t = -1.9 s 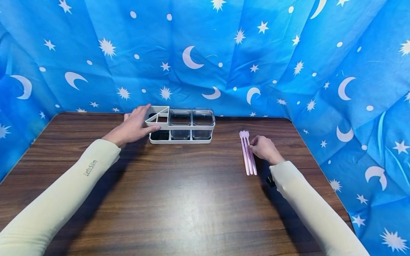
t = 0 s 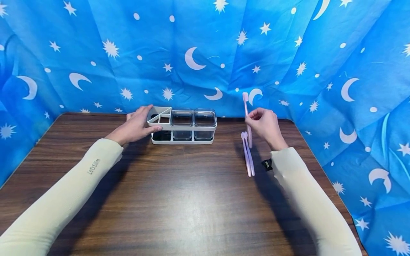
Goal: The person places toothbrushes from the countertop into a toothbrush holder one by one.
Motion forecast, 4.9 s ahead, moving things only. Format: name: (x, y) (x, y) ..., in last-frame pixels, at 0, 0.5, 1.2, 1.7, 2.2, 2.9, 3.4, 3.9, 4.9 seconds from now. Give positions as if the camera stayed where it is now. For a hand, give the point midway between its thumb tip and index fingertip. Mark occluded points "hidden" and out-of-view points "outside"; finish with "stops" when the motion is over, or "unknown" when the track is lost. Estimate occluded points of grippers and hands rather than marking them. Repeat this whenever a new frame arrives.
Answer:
pink toothbrush: (248, 120) (234, 104) (211, 95) (187, 92) (175, 95) (164, 110) (162, 116) (161, 119) (160, 120)
right hand: (246, 119) (232, 104) (208, 94) (185, 92) (171, 93) (160, 108) (158, 116) (157, 120) (170, 111)

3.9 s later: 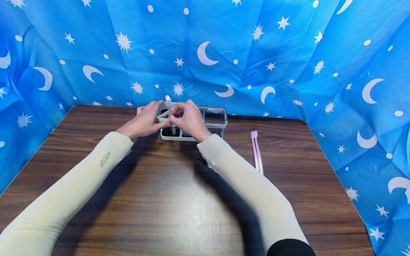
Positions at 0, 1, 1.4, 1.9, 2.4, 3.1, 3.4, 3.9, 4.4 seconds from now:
right hand: (168, 116) (181, 107) (201, 102) (224, 102) (250, 114) (257, 137) (258, 141) stops

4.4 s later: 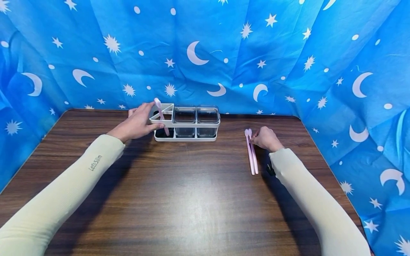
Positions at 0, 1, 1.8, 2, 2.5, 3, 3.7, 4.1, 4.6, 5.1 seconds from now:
pink toothbrush: (254, 151) (261, 143) (246, 120) (241, 117) (228, 111) (209, 106) (179, 95) (169, 104) (166, 113) (166, 117)
right hand: (251, 142) (257, 135) (246, 112) (240, 110) (226, 104) (208, 100) (176, 89) (166, 96) (162, 106) (161, 112)

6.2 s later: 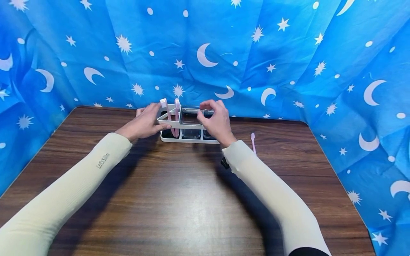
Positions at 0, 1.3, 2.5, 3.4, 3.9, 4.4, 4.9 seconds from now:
pink toothbrush: (255, 151) (255, 151) (256, 155) (255, 146) (254, 130) (248, 120) (231, 105)
right hand: (196, 108) (248, 133) (253, 148) (252, 138) (253, 121) (246, 112) (231, 100)

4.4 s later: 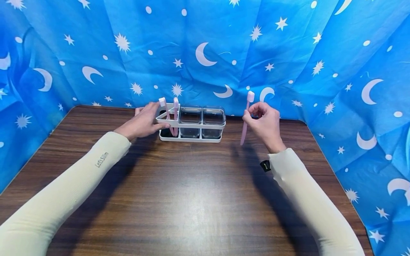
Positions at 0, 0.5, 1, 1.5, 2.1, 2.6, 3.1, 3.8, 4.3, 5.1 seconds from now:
pink toothbrush: (246, 119) (229, 104) (195, 94) (180, 95) (176, 106) (176, 115) (174, 130) stops
left hand: (163, 114) (163, 114) (163, 114) (163, 114) (163, 113) (163, 114) (161, 111) (153, 106) (161, 112) (160, 112)
right hand: (245, 111) (229, 99) (194, 88) (178, 88) (170, 97) (171, 109) (182, 109) (207, 111) (179, 108) (169, 112)

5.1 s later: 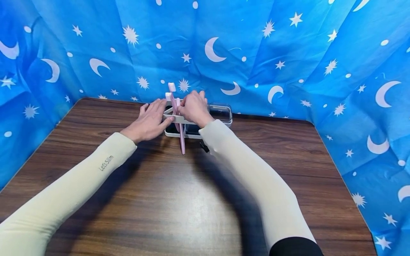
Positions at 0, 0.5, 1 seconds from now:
pink toothbrush: (181, 126) (182, 114) (182, 109)
right hand: (176, 108) (176, 99) (176, 94)

